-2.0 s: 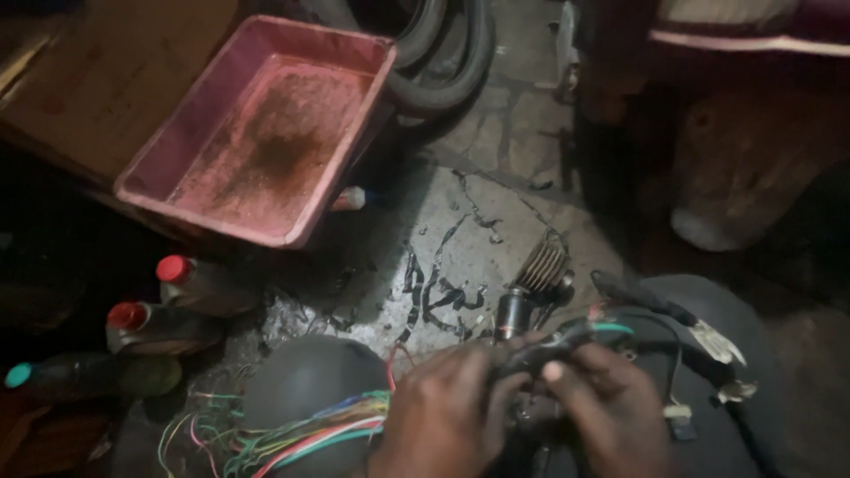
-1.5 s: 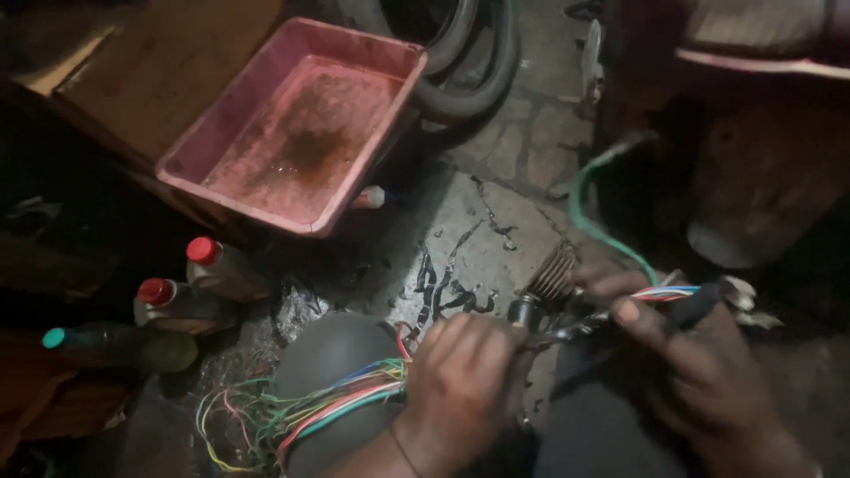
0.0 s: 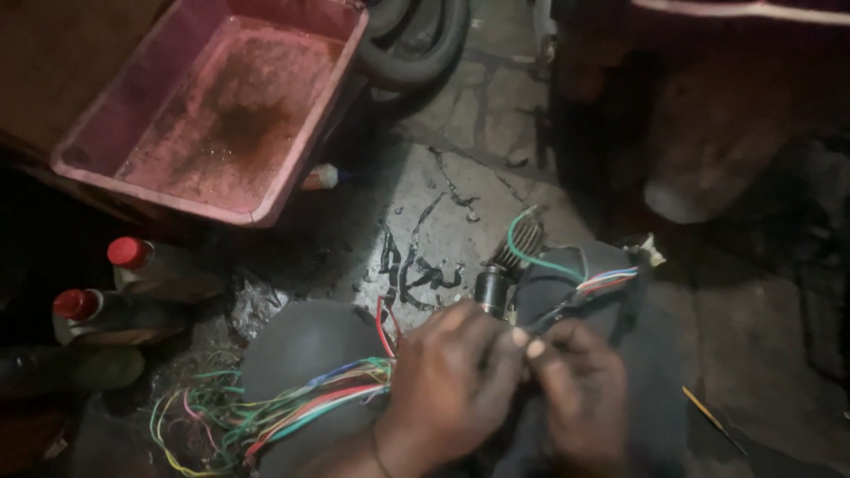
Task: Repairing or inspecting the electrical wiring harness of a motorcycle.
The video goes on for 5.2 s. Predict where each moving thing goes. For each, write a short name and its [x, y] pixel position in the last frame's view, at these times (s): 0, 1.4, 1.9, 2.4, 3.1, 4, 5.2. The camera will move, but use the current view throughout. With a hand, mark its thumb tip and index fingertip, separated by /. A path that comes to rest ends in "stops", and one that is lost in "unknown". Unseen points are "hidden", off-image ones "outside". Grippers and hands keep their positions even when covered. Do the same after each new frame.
multicolored wiring harness with black wrapping: [511, 345] [506, 354] [505, 361] [515, 366] [519, 368] [521, 390] [486, 370]
left hand: [515, 341]/[504, 346] [517, 371]/[516, 330] [523, 376]/[523, 344] [529, 383]/[530, 346] [535, 388]/[535, 351] [545, 423]/[530, 387] [490, 388]/[500, 348]
right hand: [539, 349]/[531, 351] [555, 354]/[537, 359] [551, 362]/[541, 361] [564, 367]/[554, 370] [573, 362]/[561, 362] [544, 381]/[550, 372] [528, 335]/[507, 319]

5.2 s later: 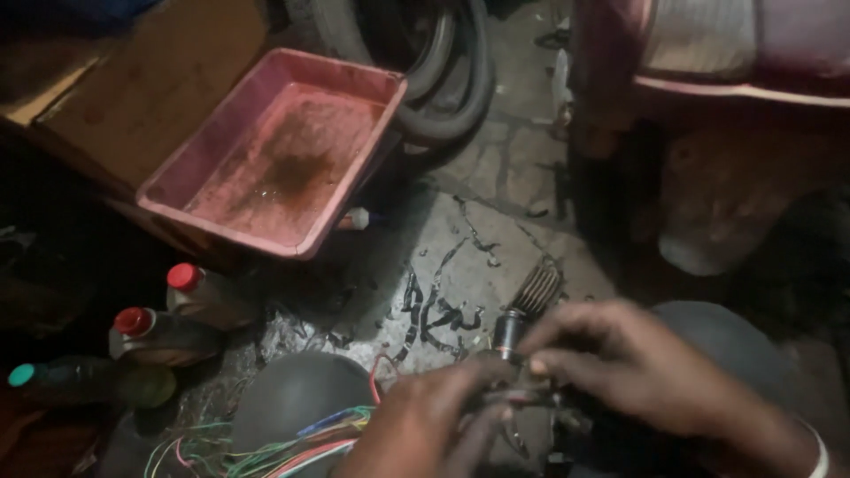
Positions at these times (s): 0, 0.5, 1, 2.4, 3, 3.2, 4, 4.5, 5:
multicolored wiring harness with black wrapping: [502, 397] [515, 379] [546, 387] [500, 347] [529, 344] [531, 345] [495, 368] [496, 370] [474, 341]
left hand: [504, 412]/[515, 375] [499, 376]/[497, 374] [573, 399]/[557, 387] [485, 390]/[494, 379] [538, 313]/[547, 324] [536, 323]/[533, 325] [558, 439]/[548, 422] [530, 377]/[524, 324] [491, 327]/[525, 339]
right hand: [543, 369]/[525, 353] [527, 462]/[529, 436] unknown

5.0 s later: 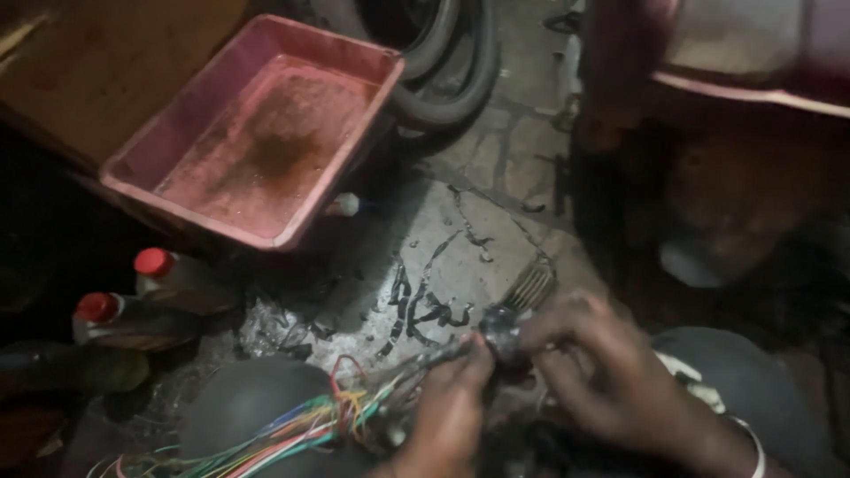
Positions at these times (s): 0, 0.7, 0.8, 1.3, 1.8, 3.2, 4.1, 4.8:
multicolored wiring harness with black wrapping: [458, 351] [471, 356] [469, 354] [464, 389] [451, 368] [468, 375] [454, 381] [464, 377]
left hand: [477, 337]/[513, 348] [520, 379]/[515, 364] [501, 365]/[502, 347] [499, 338]/[500, 317] [496, 368]/[519, 342] [529, 390]/[515, 355] [482, 320]/[475, 311] [495, 344]/[488, 316]
right hand: [539, 364]/[525, 342] [558, 358]/[548, 303] [539, 373]/[526, 320] [535, 405]/[511, 367] [528, 377]/[514, 365] [546, 366]/[528, 331] [542, 394]/[540, 387] [548, 377]/[521, 331]

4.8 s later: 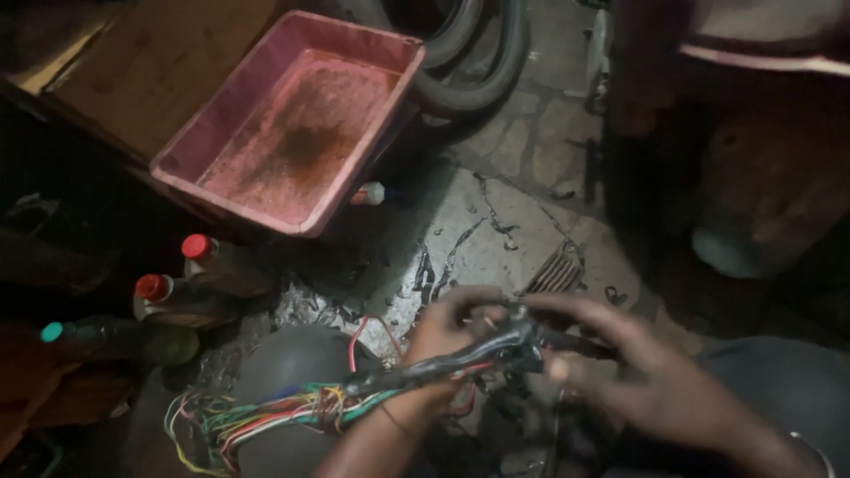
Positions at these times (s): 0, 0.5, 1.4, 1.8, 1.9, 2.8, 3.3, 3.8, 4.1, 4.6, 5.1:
multicolored wiring harness with black wrapping: [471, 357] [455, 341] [511, 351] [527, 355] [522, 393] [528, 374] [483, 339] [514, 324] [540, 330] [540, 324] [528, 329]
left hand: [504, 326]/[500, 298] [454, 339]/[443, 295] [493, 358]/[497, 342] [509, 361]/[503, 380] [520, 408]/[517, 413] [534, 319]/[522, 331] [553, 474]/[548, 442] [507, 347]/[505, 321] [545, 341]/[537, 327] [530, 311]/[528, 316] [516, 369]/[508, 345]
right hand: [553, 359]/[530, 313] [525, 343]/[509, 303] [558, 349]/[547, 331] [549, 401]/[547, 389] [557, 385]/[554, 369] [566, 392]/[544, 342] [568, 291]/[570, 338] [574, 301]/[558, 332] [572, 343]/[551, 328] [577, 343]/[563, 335] [566, 330]/[552, 333]

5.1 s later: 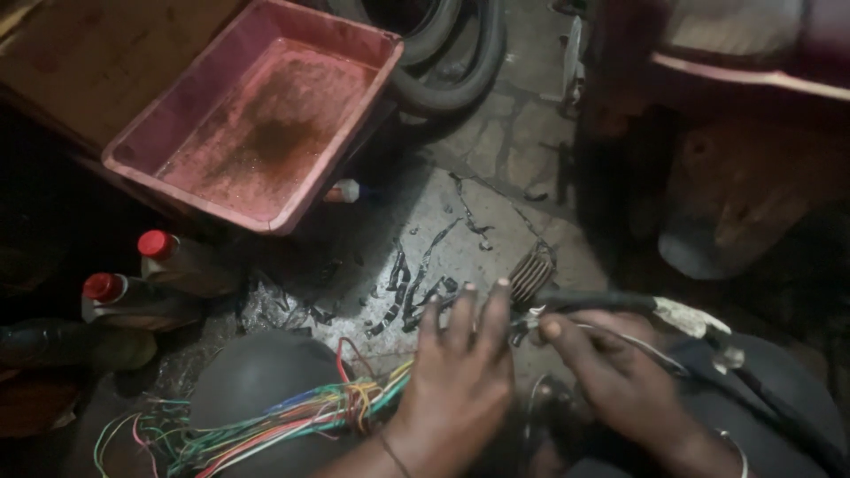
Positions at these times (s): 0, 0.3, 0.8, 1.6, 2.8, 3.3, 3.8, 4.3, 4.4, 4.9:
multicolored wiring harness with black wrapping: [518, 327] [499, 331] [515, 301] [503, 324] [515, 319] [490, 360] [461, 332] [495, 356] [501, 361] [430, 397]
left hand: [508, 368]/[500, 343] [481, 314]/[481, 328] [513, 300]/[507, 290] [486, 303]/[483, 340] [513, 289]/[514, 330] [450, 446]/[452, 427] [590, 459]/[585, 439] [453, 393]/[454, 354] [469, 413]/[479, 377] [324, 445]/[337, 403]
right hand: [556, 327]/[540, 330] [557, 320]/[554, 334] [562, 302]/[547, 323] [560, 290]/[557, 330] [571, 298]/[554, 308] [570, 282]/[570, 316] [584, 261]/[576, 284] [610, 303]/[590, 297] [616, 326]/[596, 307] [556, 462]/[537, 410]

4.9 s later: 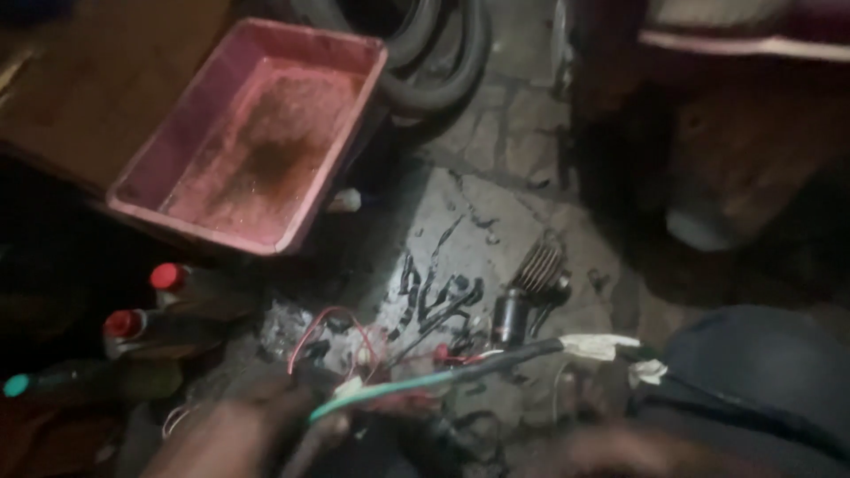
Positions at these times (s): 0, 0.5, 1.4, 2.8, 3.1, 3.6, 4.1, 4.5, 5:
multicolored wiring harness with black wrapping: [432, 380] [508, 385] [445, 346] [421, 345] [441, 327] [420, 359] [429, 361] [426, 368] [409, 369]
left hand: [326, 438]/[338, 395] [472, 426]/[505, 371] [444, 369]/[436, 339] [443, 356]/[440, 320] [436, 351]/[436, 315] [398, 322]/[381, 265] [431, 373]/[435, 350] [432, 388]/[427, 356] [428, 357]/[419, 345]
right hand: [562, 433]/[541, 382] [617, 407]/[602, 377] [631, 255]/[638, 175] [500, 380]/[492, 291] [492, 338]/[474, 298] [510, 369]/[490, 333] [513, 368]/[493, 324] [508, 375]/[487, 330] [513, 364]/[485, 321]

